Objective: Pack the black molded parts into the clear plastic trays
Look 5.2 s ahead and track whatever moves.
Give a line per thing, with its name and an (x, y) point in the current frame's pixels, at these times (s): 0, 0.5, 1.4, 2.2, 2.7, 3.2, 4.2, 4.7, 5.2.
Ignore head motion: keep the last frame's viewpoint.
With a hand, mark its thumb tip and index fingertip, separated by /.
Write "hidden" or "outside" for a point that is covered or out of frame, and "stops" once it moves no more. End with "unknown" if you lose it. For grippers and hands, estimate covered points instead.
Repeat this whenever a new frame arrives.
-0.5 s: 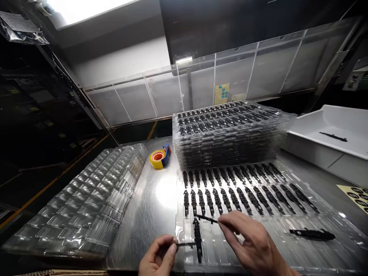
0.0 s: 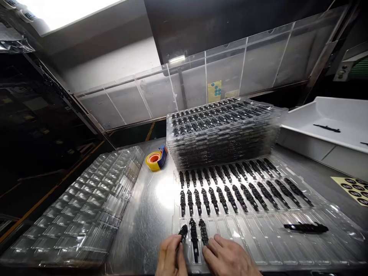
black molded part: hidden (185, 238) (184, 226) stops
black molded part: (306, 228) (306, 228) (298, 225) (213, 237) hidden hidden hidden (217, 217) (217, 217)
bunch of black molded parts: outside outside outside outside outside (360, 157) outside (352, 180) (293, 187)
black molded part: (327, 128) (327, 128) (327, 128) (327, 128) (327, 128) (327, 128) (359, 144) (318, 159) (263, 179)
right hand: (209, 253)/(208, 258) (210, 248)/(206, 247) (326, 227)/(319, 227) (215, 231)/(213, 227) (318, 200)/(305, 189) outside/(348, 146) outside unknown

